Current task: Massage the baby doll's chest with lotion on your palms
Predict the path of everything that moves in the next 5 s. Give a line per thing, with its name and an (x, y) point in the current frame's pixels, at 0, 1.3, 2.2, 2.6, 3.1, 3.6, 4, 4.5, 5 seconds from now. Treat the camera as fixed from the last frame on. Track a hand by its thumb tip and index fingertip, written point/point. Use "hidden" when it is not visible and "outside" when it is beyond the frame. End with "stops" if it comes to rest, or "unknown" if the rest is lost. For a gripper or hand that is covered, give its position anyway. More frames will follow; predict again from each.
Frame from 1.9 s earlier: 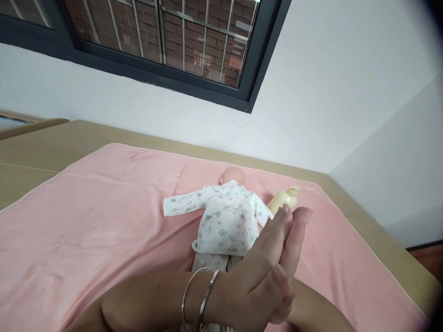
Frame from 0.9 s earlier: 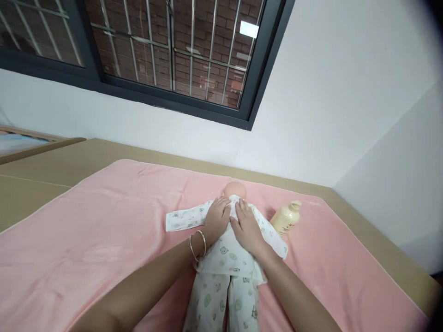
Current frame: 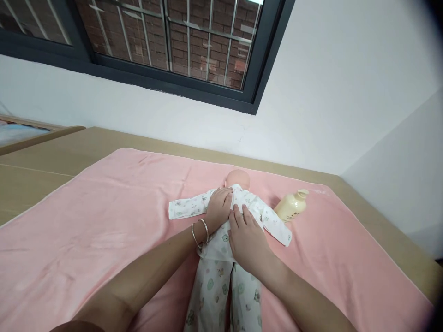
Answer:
left hand: (229, 194)/(235, 192) (233, 195)/(235, 188) (232, 196)/(232, 188) (233, 198)/(230, 189) (233, 201)/(233, 190) (235, 204)/(233, 191) (234, 200)/(232, 189) stops
right hand: (230, 231)/(229, 211) (240, 207)/(242, 194) (238, 207)/(241, 195) (238, 209)/(242, 196) (242, 205)/(242, 193) (243, 199)/(244, 189) (243, 204)/(242, 194) (239, 208)/(240, 194) (241, 204)/(243, 191)

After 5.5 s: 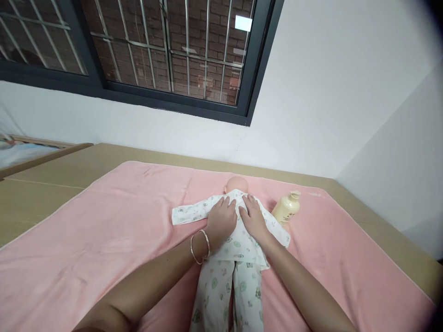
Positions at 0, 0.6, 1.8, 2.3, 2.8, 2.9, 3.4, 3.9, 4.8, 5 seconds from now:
left hand: (234, 210)/(235, 201) (234, 211)/(233, 199) (234, 215)/(232, 199) (231, 205)/(231, 196) (229, 205)/(232, 197) (228, 200)/(232, 197) (233, 207)/(232, 197) (235, 211)/(233, 199) (231, 202)/(230, 193) (232, 205)/(230, 195)
right hand: (241, 207)/(242, 197) (241, 208)/(242, 196) (242, 209)/(240, 198) (239, 216)/(238, 201) (237, 219)/(239, 200) (236, 219)/(238, 201) (242, 206)/(243, 196) (242, 206)/(242, 196) (234, 217)/(237, 202) (238, 206)/(238, 197)

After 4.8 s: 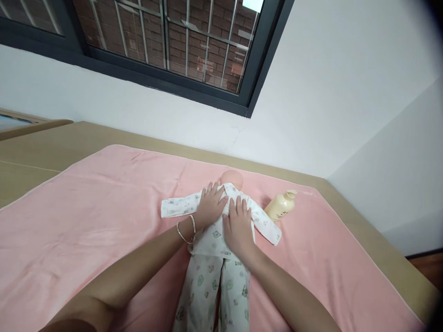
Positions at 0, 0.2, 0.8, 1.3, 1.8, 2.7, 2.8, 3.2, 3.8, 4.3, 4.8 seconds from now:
left hand: (226, 197)/(225, 188) (226, 201)/(225, 190) (225, 198)/(222, 188) (225, 199)/(224, 188) (227, 202)/(227, 190) (228, 205)/(228, 192) (228, 205)/(227, 192) (227, 204)/(228, 193) (231, 205)/(232, 185) (272, 180)/(280, 187) (267, 187)/(276, 194)
right hand: (228, 213)/(231, 198) (233, 202)/(232, 193) (234, 201)/(236, 191) (226, 213)/(230, 199) (237, 199)/(236, 189) (232, 208)/(231, 193) (233, 207)/(233, 193) (234, 206)/(235, 192) (229, 220)/(225, 199) (302, 195)/(299, 179) (289, 192)/(287, 194)

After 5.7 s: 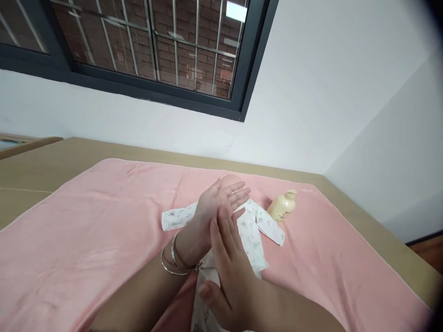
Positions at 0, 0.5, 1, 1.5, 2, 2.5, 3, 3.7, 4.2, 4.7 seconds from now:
baby doll in white patterned pajamas: (242, 235) (242, 235) (242, 235) (242, 235) (234, 239) stops
left hand: (226, 180)/(248, 185) (266, 215)/(274, 211) unknown
right hand: (202, 275)/(222, 217) (262, 222)/(264, 188) (254, 247)/(252, 207) (242, 218)/(230, 200) (237, 200)/(233, 191) (236, 202)/(235, 196) (237, 207)/(236, 198) (238, 202)/(238, 196) (238, 200)/(238, 201) (238, 203)/(237, 197)

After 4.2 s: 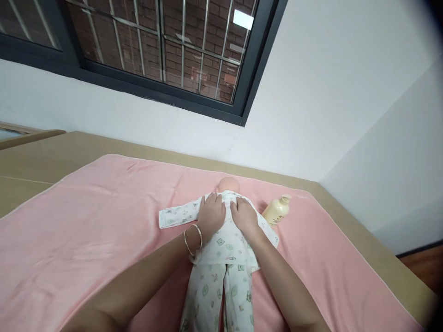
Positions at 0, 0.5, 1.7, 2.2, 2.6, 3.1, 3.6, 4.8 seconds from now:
left hand: (223, 203)/(223, 197) (224, 204)/(224, 201) (223, 204)/(222, 203) (225, 206)/(223, 207) (225, 205)/(225, 199) (226, 209)/(226, 200) (225, 211)/(225, 199) (226, 218)/(228, 202)
right hand: (234, 201)/(235, 202) (235, 204)/(233, 199) (235, 204)/(236, 204) (237, 205)/(236, 204) (233, 211)/(234, 206) (232, 209)/(234, 198) (235, 204)/(233, 196) (235, 210)/(233, 199)

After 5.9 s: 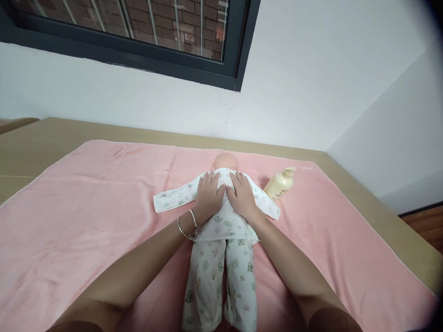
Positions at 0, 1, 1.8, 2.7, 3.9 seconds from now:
left hand: (222, 185)/(219, 174) (220, 187)/(219, 175) (221, 196)/(222, 180) stops

